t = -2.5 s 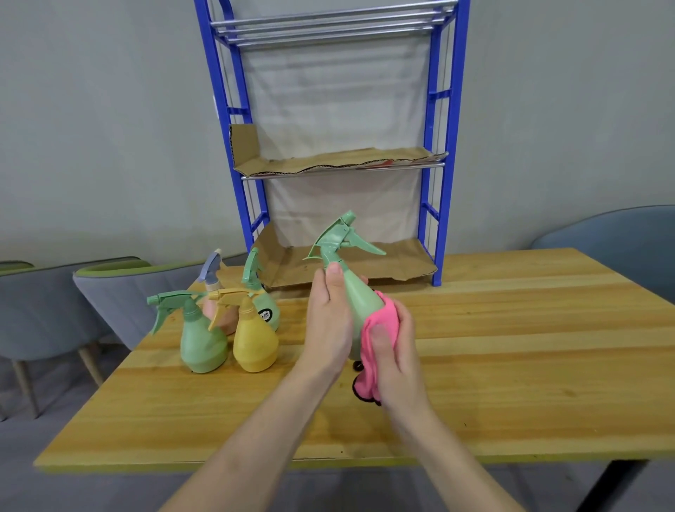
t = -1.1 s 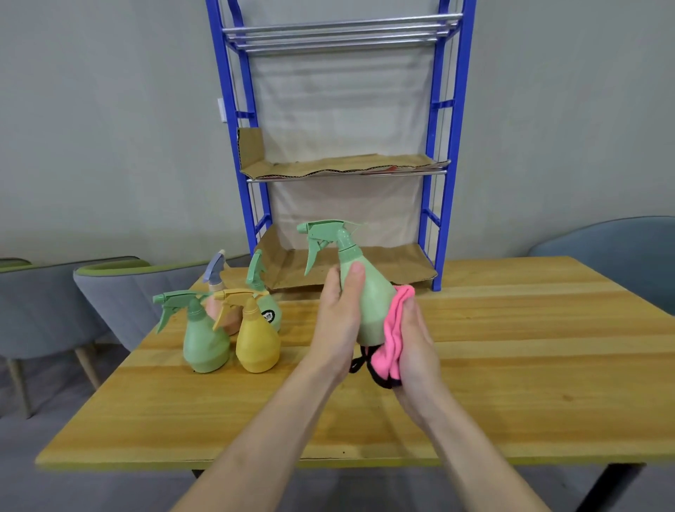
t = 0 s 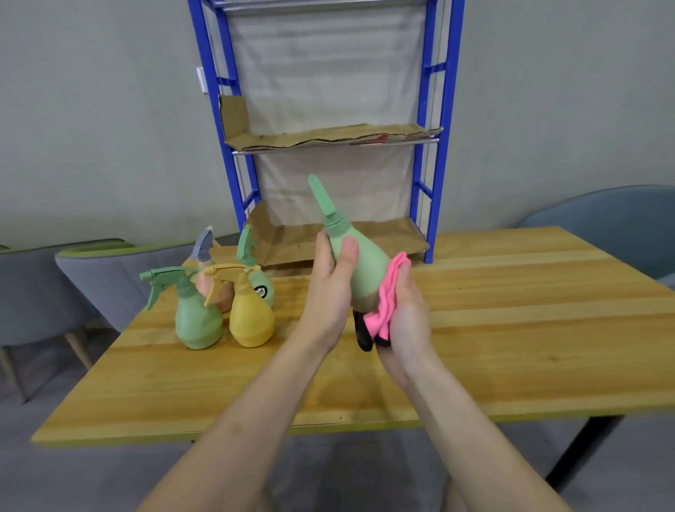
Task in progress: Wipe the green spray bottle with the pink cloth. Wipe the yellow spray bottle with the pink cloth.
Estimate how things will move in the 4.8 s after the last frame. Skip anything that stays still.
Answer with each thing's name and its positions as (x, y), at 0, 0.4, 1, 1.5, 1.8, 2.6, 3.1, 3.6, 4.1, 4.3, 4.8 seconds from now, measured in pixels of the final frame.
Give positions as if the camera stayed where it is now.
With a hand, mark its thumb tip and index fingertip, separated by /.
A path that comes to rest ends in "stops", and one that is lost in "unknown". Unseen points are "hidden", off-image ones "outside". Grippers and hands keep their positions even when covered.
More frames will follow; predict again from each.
green spray bottle: (360, 253) (350, 258) (380, 245) (411, 255) (429, 262) (437, 253) stops
pink cloth with black trim: (385, 301) (366, 326) (397, 304) (456, 293) (481, 280) (453, 281) (308, 283) (304, 277) (343, 244) (350, 256) (339, 275)
yellow spray bottle: (249, 309) (249, 309) (249, 309) (249, 309) (249, 309) (249, 309) (249, 309) (246, 308) (329, 314) (336, 319) (339, 322)
left hand: (355, 239)/(357, 226) (348, 243)/(346, 235) (382, 229)/(374, 226) (420, 252)/(405, 236) (437, 260)/(425, 248) (401, 261)/(396, 254) (240, 282)/(241, 276) (216, 271)/(214, 261) (297, 276)/(297, 264) (310, 282)/(311, 268) (314, 277)/(314, 263)
right hand: (399, 263)/(372, 261) (385, 276)/(352, 287) (411, 265)/(383, 275) (464, 271)/(462, 269) (487, 264)/(479, 259) (463, 264)/(467, 254) (313, 267)/(314, 259) (312, 258)/(311, 247) (346, 227)/(343, 213) (348, 239)/(350, 228) (319, 261)/(322, 253)

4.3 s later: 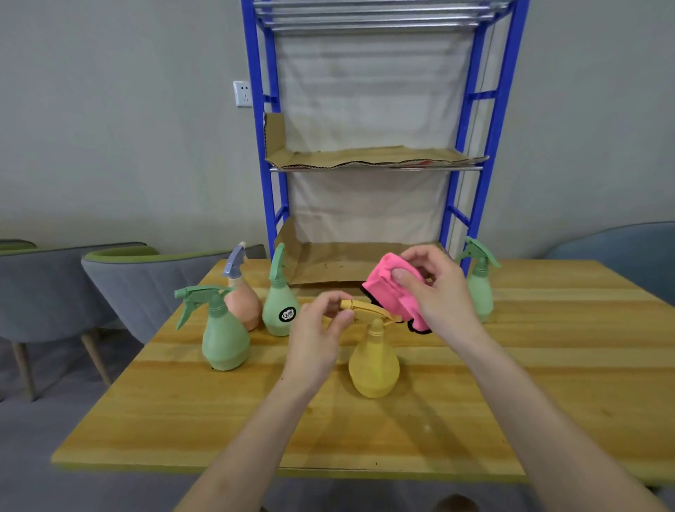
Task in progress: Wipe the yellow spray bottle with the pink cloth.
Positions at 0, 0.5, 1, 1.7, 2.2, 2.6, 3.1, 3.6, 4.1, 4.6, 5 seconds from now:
pink cloth with black trim: (395, 289) (383, 308) (423, 332) (427, 337) (403, 320) (391, 316) (397, 319) (388, 318) (402, 316) (393, 321) (387, 320)
yellow spray bottle: (373, 353) (376, 357) (378, 356) (383, 357) (391, 361) stops
left hand: (350, 312)/(353, 298) (355, 308)/(356, 293) (354, 308)/(358, 297) (360, 309)/(365, 299) (368, 307)/(371, 297) (365, 311)/(374, 300) (365, 310)/(369, 301) (363, 310)/(371, 303) (360, 306)/(364, 298) (365, 308)/(366, 306) (367, 309)/(368, 309)
right hand: (394, 271)/(397, 259) (362, 292)/(366, 283) (391, 306)/(403, 309) (398, 313)/(400, 314) (390, 319)/(383, 311) (378, 321)/(373, 309) (390, 321)/(373, 296) (378, 324)/(377, 310) (394, 305)/(377, 302) (388, 327)/(375, 297) (374, 334)/(381, 306)

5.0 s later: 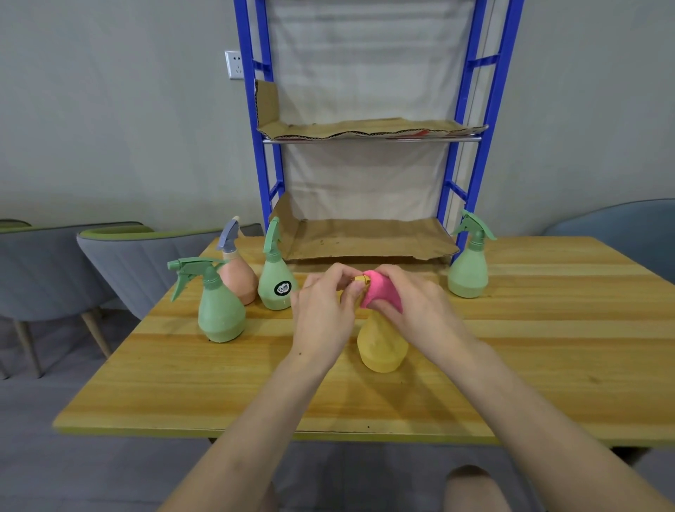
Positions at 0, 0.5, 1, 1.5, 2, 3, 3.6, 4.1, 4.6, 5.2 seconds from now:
pink cloth with black trim: (381, 290) (385, 289) (390, 288) (393, 287) (393, 294) (402, 302) (397, 301) (403, 310) (408, 314) (412, 307)
left hand: (360, 279)/(362, 279) (361, 281)/(363, 280) (359, 277)/(359, 274) (356, 276)/(357, 272) (358, 276)/(357, 271) (359, 275)/(358, 273) (356, 275)/(355, 274) (356, 273)/(353, 272) (352, 267)/(355, 265) (384, 266)/(366, 254)
right hand: (367, 305)/(375, 277) (373, 301)/(376, 274) (385, 294)/(370, 271) (386, 292)/(368, 273) (380, 283)/(371, 280) (377, 303)/(383, 284) (367, 300)/(386, 288) (373, 308)/(380, 293) (383, 307)/(379, 297) (400, 276)/(394, 274)

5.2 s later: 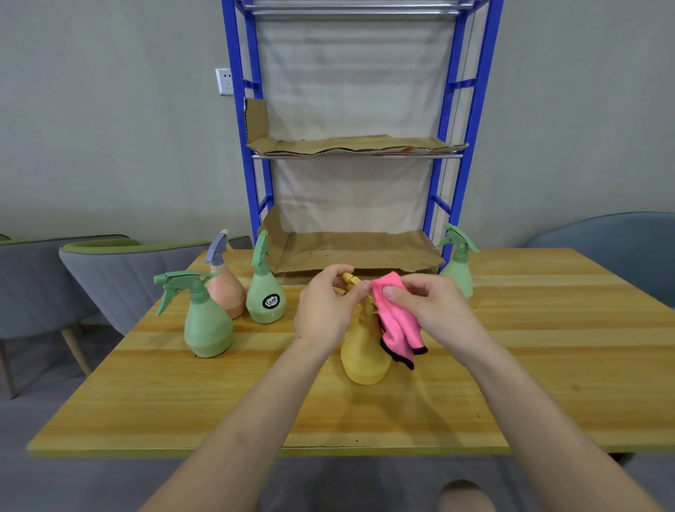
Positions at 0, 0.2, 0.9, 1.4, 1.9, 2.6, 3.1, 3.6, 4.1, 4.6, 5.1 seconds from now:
pink cloth with black trim: (398, 319) (396, 333) (404, 309) (364, 320) (335, 310) (383, 294) (392, 313) (394, 320) (399, 338) (392, 341) (385, 339)
yellow spray bottle: (364, 338) (362, 339) (361, 338) (351, 343) (413, 363) (373, 336) stops
left hand: (370, 278)/(353, 266) (367, 277)/(353, 267) (358, 281)/(364, 281) (352, 296)/(368, 284) (347, 362)/(352, 361) (355, 308)/(368, 306) (375, 287)/(390, 298) (380, 284)/(393, 300) (387, 293)/(399, 314) (388, 289)/(385, 319) (383, 290)/(378, 319)
right hand: (386, 288)/(380, 286) (379, 300)/(375, 302) (401, 285)/(406, 275) (363, 305)/(360, 293) (344, 305)/(336, 295) (390, 287)/(389, 277) (390, 292)/(392, 279) (393, 305)/(391, 288) (392, 325)/(393, 312) (385, 320)/(389, 322) (387, 318)/(389, 323)

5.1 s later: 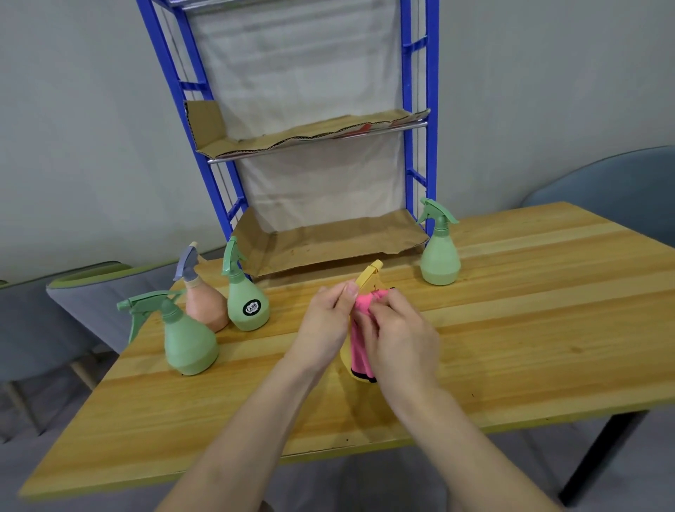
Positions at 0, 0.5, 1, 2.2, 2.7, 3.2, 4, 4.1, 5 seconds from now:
pink cloth with black trim: (363, 331) (370, 338) (420, 311) (393, 329) (394, 338) (380, 351) (352, 334) (352, 334) (343, 316)
yellow spray bottle: (350, 334) (351, 328) (360, 332) (355, 333) (351, 330) (340, 327) (332, 327) (331, 327) (328, 332)
left hand: (352, 281)/(353, 312) (353, 278)/(366, 297) (347, 278)/(351, 283) (345, 284)/(352, 277) (342, 280)/(351, 267) (346, 281)/(342, 273) (313, 276)/(320, 274) stops
right hand: (361, 309)/(365, 314) (369, 306)/(363, 313) (441, 276)/(430, 271) (383, 294)/(368, 306) (379, 302)/(371, 323) (368, 326)/(352, 323) (361, 305)/(344, 301) (346, 317)/(347, 296) (340, 298)/(347, 301)

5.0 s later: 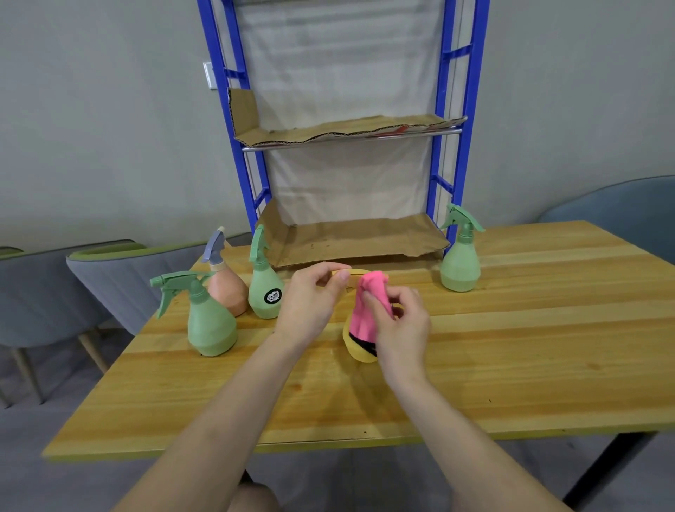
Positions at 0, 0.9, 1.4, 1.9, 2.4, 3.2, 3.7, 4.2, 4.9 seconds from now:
pink cloth with black trim: (369, 311) (376, 335) (374, 334) (394, 332) (390, 346) (391, 350) (374, 339) (376, 344) (372, 339)
left hand: (344, 269)/(351, 268) (341, 268)/(350, 266) (339, 266)/(349, 265) (348, 312)/(347, 305) (356, 307)/(345, 293) (355, 307)/(345, 292) (361, 304)/(361, 312) (354, 305)/(351, 307) (354, 307)/(348, 301)
right hand: (368, 294)/(374, 297) (376, 319)/(373, 313) (370, 315)/(368, 294) (399, 307)/(383, 299) (385, 328)/(373, 320) (390, 323)/(376, 311) (369, 322)/(367, 294) (372, 336)/(373, 302) (370, 329)/(371, 294)

